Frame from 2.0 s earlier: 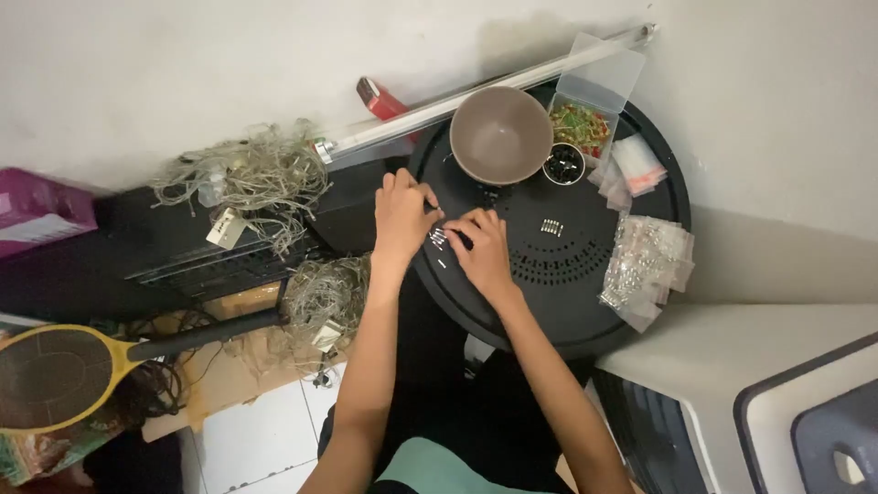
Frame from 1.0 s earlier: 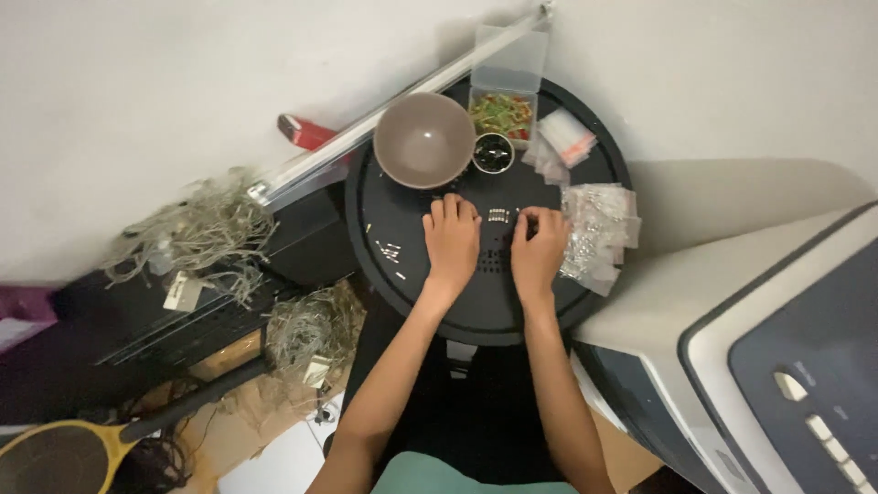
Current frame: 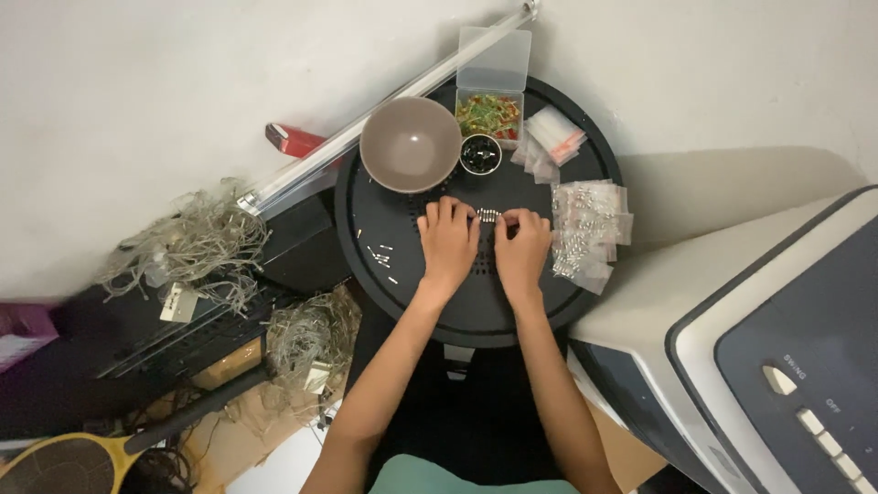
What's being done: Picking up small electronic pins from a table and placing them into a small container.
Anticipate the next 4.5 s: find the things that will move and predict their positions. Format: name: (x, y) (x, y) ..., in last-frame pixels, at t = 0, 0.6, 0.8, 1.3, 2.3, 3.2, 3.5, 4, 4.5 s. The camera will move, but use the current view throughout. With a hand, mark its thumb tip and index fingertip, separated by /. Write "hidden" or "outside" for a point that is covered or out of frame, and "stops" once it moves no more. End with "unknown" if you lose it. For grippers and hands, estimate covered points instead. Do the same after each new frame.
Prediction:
small silver pin: hidden hidden hidden hidden hidden hidden hidden (370, 254) (385, 243)
left hand: (474, 218)/(469, 221) (470, 217)/(470, 221) (469, 216)/(470, 222) (470, 217)/(469, 222) (470, 219)/(470, 222) (460, 226)/(460, 224) (382, 223)/(379, 217) (363, 258)/(367, 253) (369, 241)/(366, 245)
right hand: (501, 220)/(503, 221) (494, 220)/(502, 221) (489, 218)/(503, 219) (483, 218)/(503, 218) (495, 219)/(507, 221) (484, 222)/(507, 209) (435, 235)/(442, 233) (381, 254)/(382, 251) (396, 244)/(395, 245)

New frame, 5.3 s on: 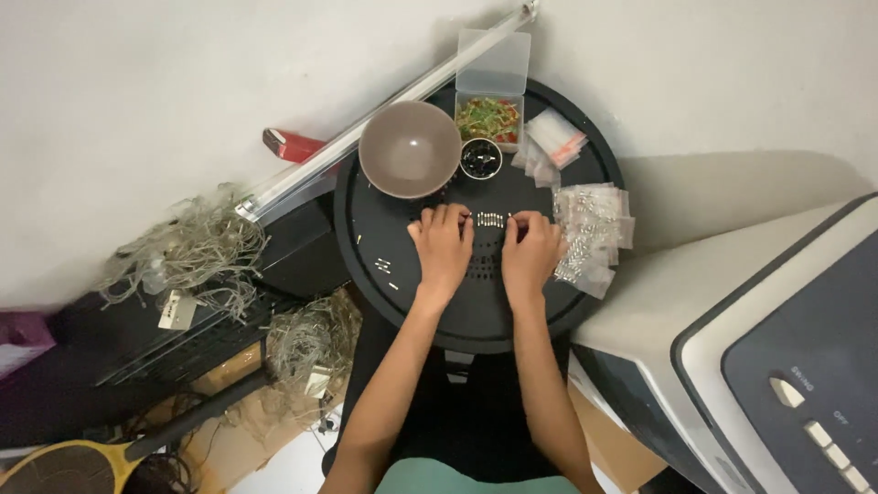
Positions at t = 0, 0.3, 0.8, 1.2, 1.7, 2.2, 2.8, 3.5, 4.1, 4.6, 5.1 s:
small bunch of silver pins: (383, 265) (383, 265) (383, 265) (383, 265) (383, 265) (383, 265) (379, 264) (383, 265) (411, 248) (458, 238) (462, 239)
left hand: (467, 221)/(466, 218) (470, 226)/(470, 219) (462, 231)/(473, 220) (461, 230)/(473, 220) (434, 233)/(434, 230) (375, 263)/(374, 261) (375, 269)/(368, 255) (384, 275)/(369, 264) (404, 248)/(399, 246) (448, 233)/(443, 230) (462, 255)/(453, 237)
right hand: (511, 223)/(516, 223) (507, 223)/(511, 224) (510, 225)/(510, 224) (510, 224)/(510, 221) (466, 231)/(462, 229) (377, 264)/(377, 261) (377, 261)/(381, 257) (382, 260)/(377, 258) (417, 248)/(411, 245) (471, 235)/(462, 231) (484, 246)/(485, 244)

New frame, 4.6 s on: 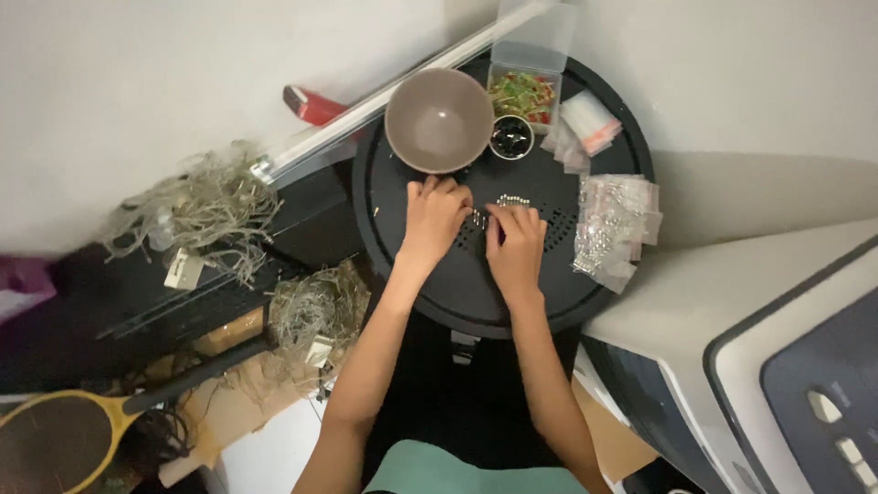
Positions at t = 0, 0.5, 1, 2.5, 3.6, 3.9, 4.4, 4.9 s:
small clear zip bag: (561, 145) (561, 145) (561, 145) (561, 145) (561, 145) (568, 147) (529, 184) (514, 211)
left hand: (468, 211)/(464, 209) (481, 235)/(474, 217) (487, 223)/(481, 214) (486, 218)/(487, 208) (533, 193)/(539, 181) (575, 150)/(571, 162) (532, 162)/(537, 165) (516, 210)/(514, 179)
right hand: (494, 216)/(485, 211) (505, 229)/(506, 226) (499, 227)/(503, 222) (493, 223)/(495, 219) (590, 197)/(584, 180) (605, 197)/(604, 175) (558, 200)/(579, 180) (544, 210)/(538, 194)

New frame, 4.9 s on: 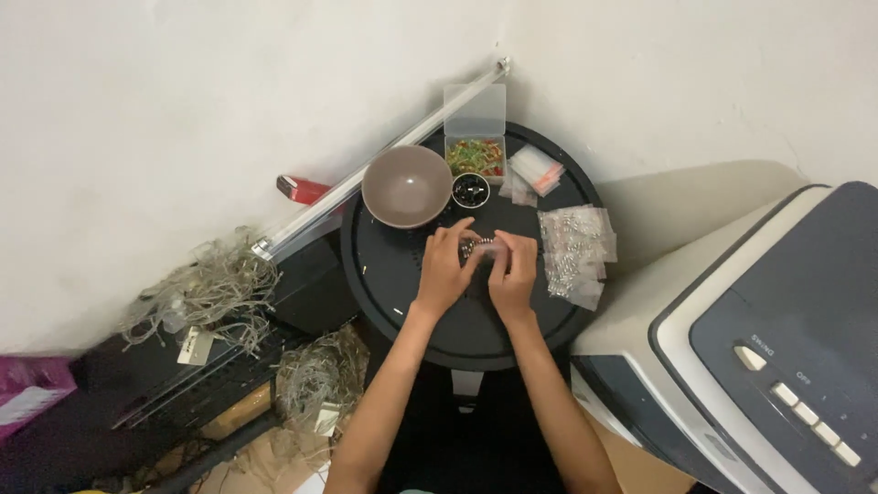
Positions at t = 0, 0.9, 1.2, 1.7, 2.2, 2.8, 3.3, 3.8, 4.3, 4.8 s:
small clear zip bag: (486, 251) (486, 239) (486, 241) (477, 238) (479, 240) (487, 234) (483, 234) (480, 236) (481, 235) (466, 231)
left hand: (482, 246)/(475, 221) (467, 240)/(470, 243) (472, 243)/(469, 248) (450, 234)/(450, 227) (452, 238)/(461, 234) (466, 238)/(466, 238) (465, 235)/(464, 236) (454, 234)/(456, 232) (451, 237)/(450, 234) (477, 248)/(466, 256)
right hand: (505, 243)/(497, 229) (507, 242)/(508, 230) (511, 240)/(512, 234) (508, 240)/(507, 240) (509, 239)/(511, 235) (516, 239)/(518, 231) (510, 235)/(512, 236) (507, 236)/(515, 235) (512, 237)/(525, 231) (486, 246)/(489, 244)

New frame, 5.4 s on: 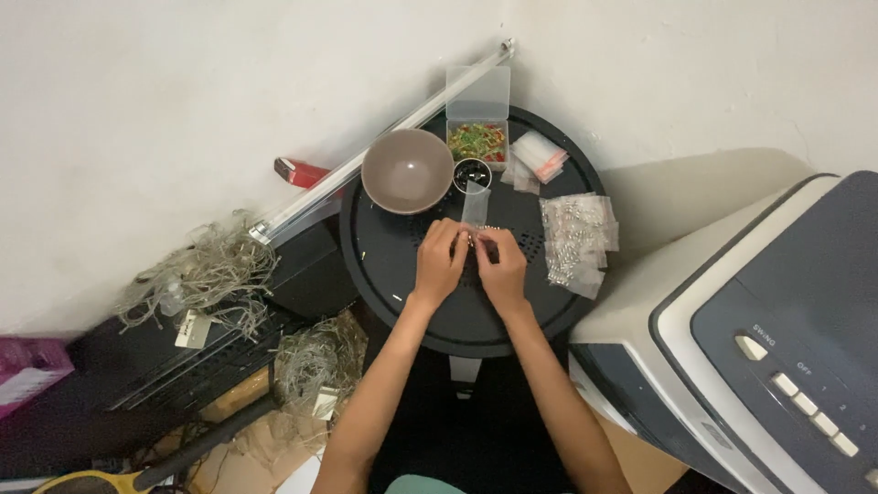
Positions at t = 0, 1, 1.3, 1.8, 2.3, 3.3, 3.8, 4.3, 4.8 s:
small clear zip bag: (475, 210) (457, 220) (464, 215) (458, 221) (469, 219) (482, 214) (479, 222) (477, 233) (473, 236)
left hand: (466, 229)/(467, 241) (473, 237)/(468, 244) (469, 232)/(466, 241) (473, 234)/(468, 240) (461, 229)/(464, 219) (463, 234)/(468, 212) (454, 227)/(450, 208) (489, 248)/(485, 214) (492, 252)/(482, 223)
right hand: (475, 236)/(476, 235) (480, 235)/(473, 231) (476, 235)/(475, 233) (480, 234)/(476, 231) (475, 238)/(472, 242) (491, 229)/(481, 221) (496, 223)/(477, 231) (494, 231)/(478, 248) (492, 232)/(476, 243)

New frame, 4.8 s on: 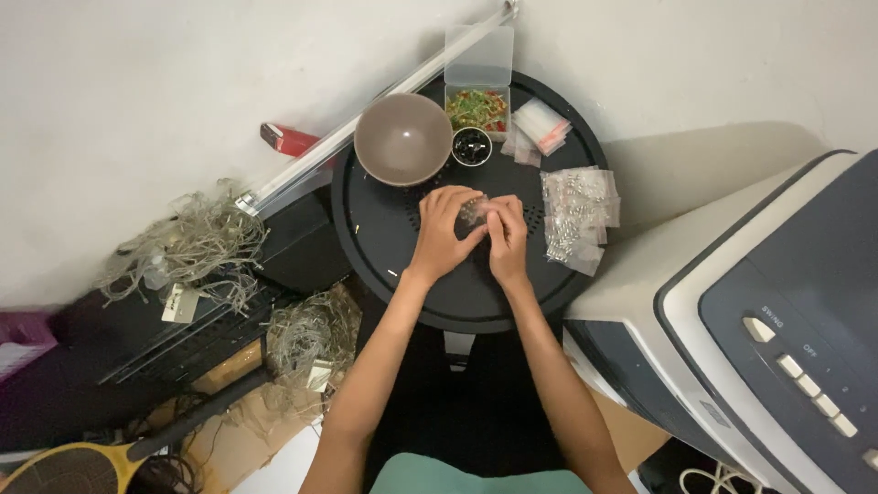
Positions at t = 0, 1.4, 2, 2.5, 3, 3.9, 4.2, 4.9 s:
small clear zip bag: (473, 210) (441, 195) (462, 227) (424, 212) (428, 205) (462, 224) (463, 226) (424, 206)
small silver pin: (492, 205) (492, 205) (492, 205) (492, 205) (490, 204) (503, 203) (482, 205) (438, 225)
small silver pin: hidden (499, 206) (494, 201) (435, 235) (435, 230) hidden hidden (434, 227)
left hand: (492, 228)/(483, 197) (432, 184)/(459, 180) (465, 213)/(490, 220) (401, 203)/(444, 194) (404, 195)/(444, 189) (460, 211)/(488, 212) (464, 216)/(489, 214) (397, 194)/(436, 185)
right hand: (494, 207)/(477, 217) (502, 205)/(504, 202) (498, 203)/(494, 203) (509, 197)/(506, 197) (495, 210)/(491, 200) (507, 198)/(514, 198) (486, 208)/(484, 207) (468, 222)/(471, 216)

